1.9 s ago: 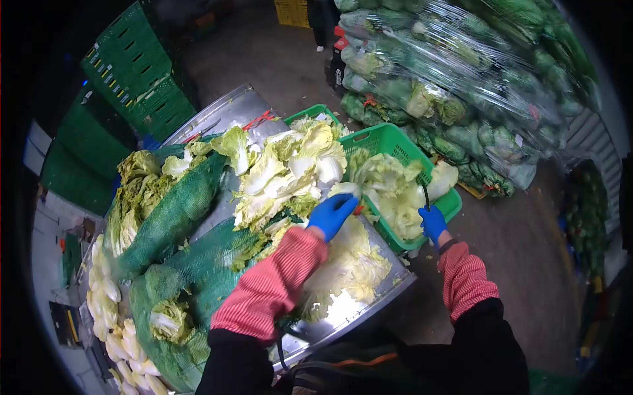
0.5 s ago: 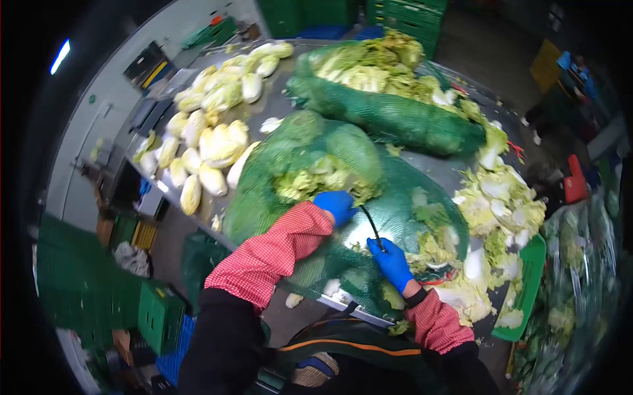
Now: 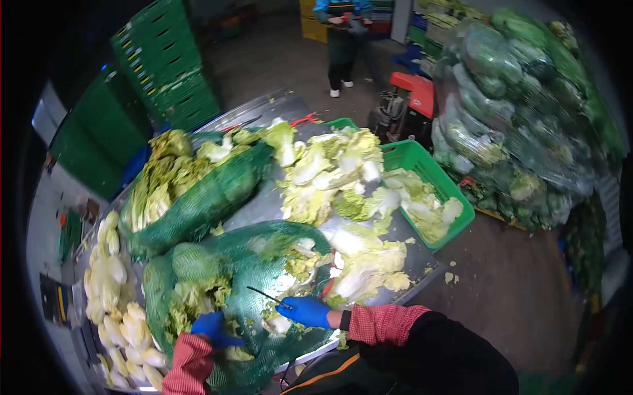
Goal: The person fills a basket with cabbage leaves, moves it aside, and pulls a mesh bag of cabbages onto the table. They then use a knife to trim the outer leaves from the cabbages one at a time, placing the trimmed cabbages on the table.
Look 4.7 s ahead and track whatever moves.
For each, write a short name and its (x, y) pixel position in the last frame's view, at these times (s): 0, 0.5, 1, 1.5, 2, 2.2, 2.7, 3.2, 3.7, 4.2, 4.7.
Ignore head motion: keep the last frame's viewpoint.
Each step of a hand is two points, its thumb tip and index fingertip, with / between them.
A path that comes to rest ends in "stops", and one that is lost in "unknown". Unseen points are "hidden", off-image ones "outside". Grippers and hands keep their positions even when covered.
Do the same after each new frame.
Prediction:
curved knife: (267, 296) (285, 289) (294, 285) (322, 256) (324, 263) (312, 270) (307, 266) (309, 265) (312, 263) (315, 261) (330, 269)
napa cabbage: (206, 308) (217, 309) (247, 292) (281, 273) (289, 282) (286, 280) (279, 278) (252, 297) (278, 301) (285, 296) (294, 305)
left hand: (244, 346)/(223, 323) (235, 352)/(229, 324) (227, 334)/(212, 304) (269, 284)/(243, 281) (297, 290)/(271, 270) (292, 293)/(268, 275) (292, 297)/(266, 277) (240, 297)/(255, 288) (242, 299)/(266, 281) (254, 287)/(275, 278) (264, 290)/(285, 279)
right hand: (279, 308)/(285, 312) (297, 304)/(297, 306) (304, 297)/(307, 302) (326, 269)/(322, 259) (333, 275)/(331, 273) (321, 277)/(322, 278) (317, 273)/(320, 273) (337, 271)/(339, 269) (324, 276)/(326, 272) (318, 282)/(317, 277) (332, 297)/(325, 278)

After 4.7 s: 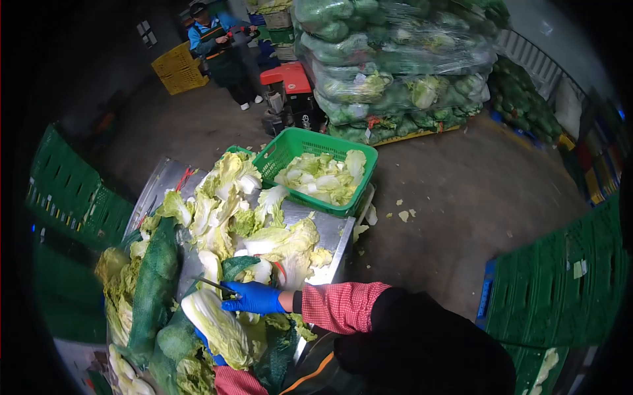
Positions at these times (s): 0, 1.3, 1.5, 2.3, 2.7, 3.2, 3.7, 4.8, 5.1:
curved knife: (217, 286) (209, 275) (212, 274) (188, 281) (204, 290) hidden hidden (212, 301) (211, 285)
napa cabbage: (218, 327) (224, 310) (223, 306) (214, 318) (224, 323) (205, 314) (225, 318) (200, 311) (199, 317)
left hand: (198, 327)/(213, 312) (226, 311)/(205, 303) (225, 310)/(208, 301) (179, 325)/(189, 298) (198, 322)/(200, 308) (177, 318)/(188, 289) (204, 318)/(210, 305) (173, 319)/(186, 298) (179, 316)/(178, 297)
right hand: (223, 306)/(226, 295) (238, 303)/(220, 274) (241, 296)/(223, 274) (205, 314)/(199, 287) (227, 310)/(213, 291) (211, 305)/(205, 284) (222, 305)/(208, 276) (215, 315)/(207, 301) (210, 294)/(210, 276)

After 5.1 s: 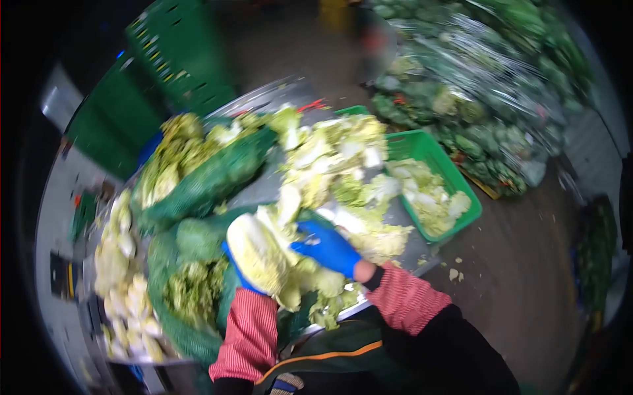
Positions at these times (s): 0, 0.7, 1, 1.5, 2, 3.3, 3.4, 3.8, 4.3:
curved knife: (301, 241) (322, 206) (325, 207) (328, 210) (300, 238) (330, 230) (336, 249) (329, 219) (320, 185)
napa cabbage: (257, 254) (287, 251) (309, 247) (312, 251) (295, 255) (316, 271) (314, 268) (313, 257) (313, 221)
left hand: (237, 240)/(248, 220) (261, 234)/(285, 219) (281, 229)/(299, 220) (289, 241)/(300, 230) (262, 244)/(276, 228) (295, 258)/(312, 247) (295, 256)/(311, 246) (292, 244)/(312, 236) (278, 205)/(304, 196)
right hand: (292, 247)/(299, 227) (320, 240)/(329, 213) (322, 250)/(321, 222) (340, 241)/(335, 217) (314, 273)/(315, 237) (336, 266)/(331, 240) (335, 264)/(330, 238) (337, 238)/(333, 217) (328, 213)/(325, 200)

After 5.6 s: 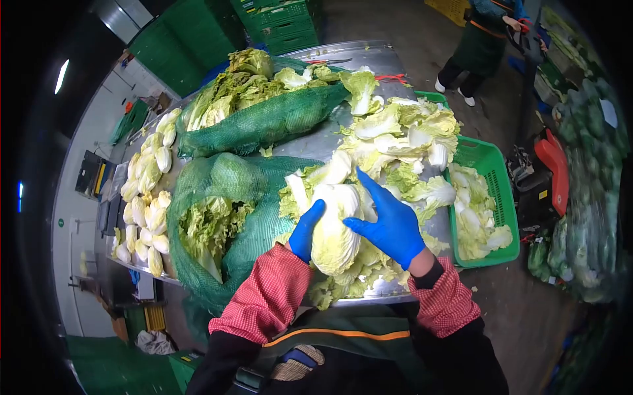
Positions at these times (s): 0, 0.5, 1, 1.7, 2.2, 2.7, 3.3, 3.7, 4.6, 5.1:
curved knife: hidden (343, 206) (322, 230) (312, 194) (302, 191) (259, 199) (277, 179) (214, 187) (241, 193) (291, 202)
napa cabbage: (334, 228) (307, 246) (293, 222) (286, 226) (280, 225) (247, 233) (230, 230) (213, 216) (136, 190) (136, 190)
napa cabbage: hidden hidden hidden hidden hidden hidden hidden hidden (209, 224) (230, 196)
left hand: (319, 200)/(339, 199) (294, 220)/(317, 219) (274, 199)/(304, 196) (266, 200)/(299, 198) (260, 206)/(289, 202) (240, 220)/(259, 207) (217, 206)/(247, 200) (197, 201)/(224, 192) (195, 197)/(204, 199) (219, 181)/(219, 176)
right hand: (351, 222)/(365, 174) (340, 216)/(337, 198) (314, 237)/(321, 228) (310, 224)/(312, 204) (291, 230)/(302, 206) (267, 237)/(269, 202) (279, 212)/(279, 194) (217, 228)/(226, 206) (239, 217)/(243, 221) (286, 229)/(288, 232)

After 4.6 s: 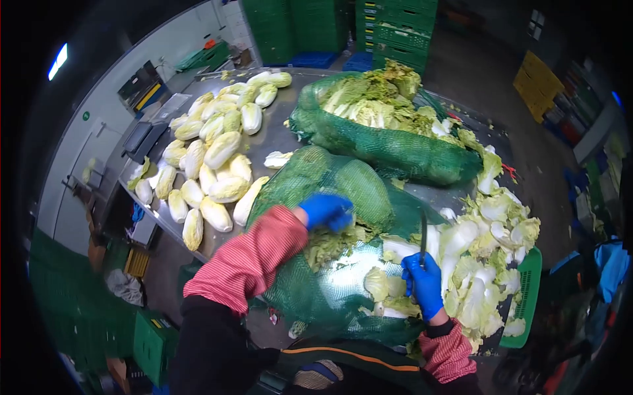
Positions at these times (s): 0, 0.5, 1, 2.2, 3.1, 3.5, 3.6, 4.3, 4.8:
curved knife: (423, 237) (458, 264) (483, 281) (465, 287) (467, 271) (468, 266) (472, 265) (491, 277) (488, 292)
napa cabbage: (336, 240) (355, 213) hidden (447, 298) (471, 270) (478, 270) (479, 274) (451, 286) (463, 300)
left hand: (336, 203)/(337, 207) (350, 192)/(350, 185) (445, 264)/(443, 252) (429, 315)/(459, 288) (469, 284)/(464, 245) (471, 288)/(474, 248) (469, 290)/(475, 251) (454, 269)/(453, 252) (466, 286)/(480, 262)
right hand: (411, 260)/(408, 264) (446, 287)/(442, 289) (472, 301)/(465, 302) (469, 297)/(465, 296) (481, 292)/(481, 290) (473, 283)/(470, 283) (476, 283)/(472, 283) (479, 292)/(487, 282) (475, 318)/(479, 301)

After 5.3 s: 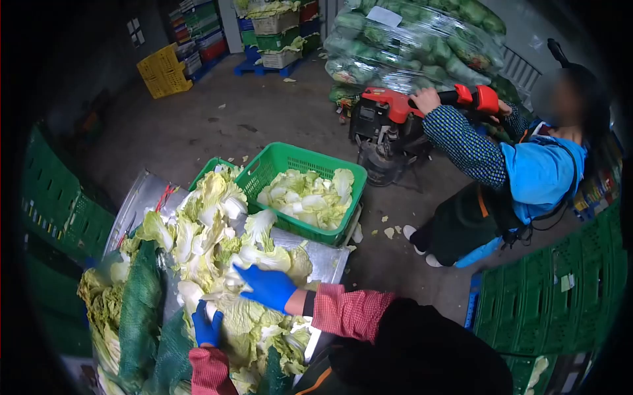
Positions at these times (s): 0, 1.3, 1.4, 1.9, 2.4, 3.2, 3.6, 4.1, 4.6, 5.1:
curved knife: hidden (227, 288) (223, 293) hidden hidden hidden (189, 310) (213, 289) (213, 370) (171, 299)
napa cabbage: (237, 322) (225, 327) (224, 330) (224, 325) (226, 319) (183, 325) (206, 338) (196, 347) (182, 343) (192, 339)
left hand: (217, 314)/(201, 301) (215, 325)/(200, 320) (217, 325)/(200, 319) (224, 334)/(202, 321) (237, 322)/(203, 303) (172, 336)/(177, 317) (196, 339)/(185, 322) (175, 356)/(181, 337) (159, 351)/(167, 331) (163, 341)/(171, 318)
right hand: (243, 294)/(237, 267) (238, 304)/(244, 302) (234, 306)/(239, 303) (225, 319)/(225, 298) (246, 319)/(241, 310) (198, 328)/(189, 295) (214, 334)/(202, 304) (236, 306)/(219, 290) (228, 362)/(214, 353) (191, 325)/(187, 311)

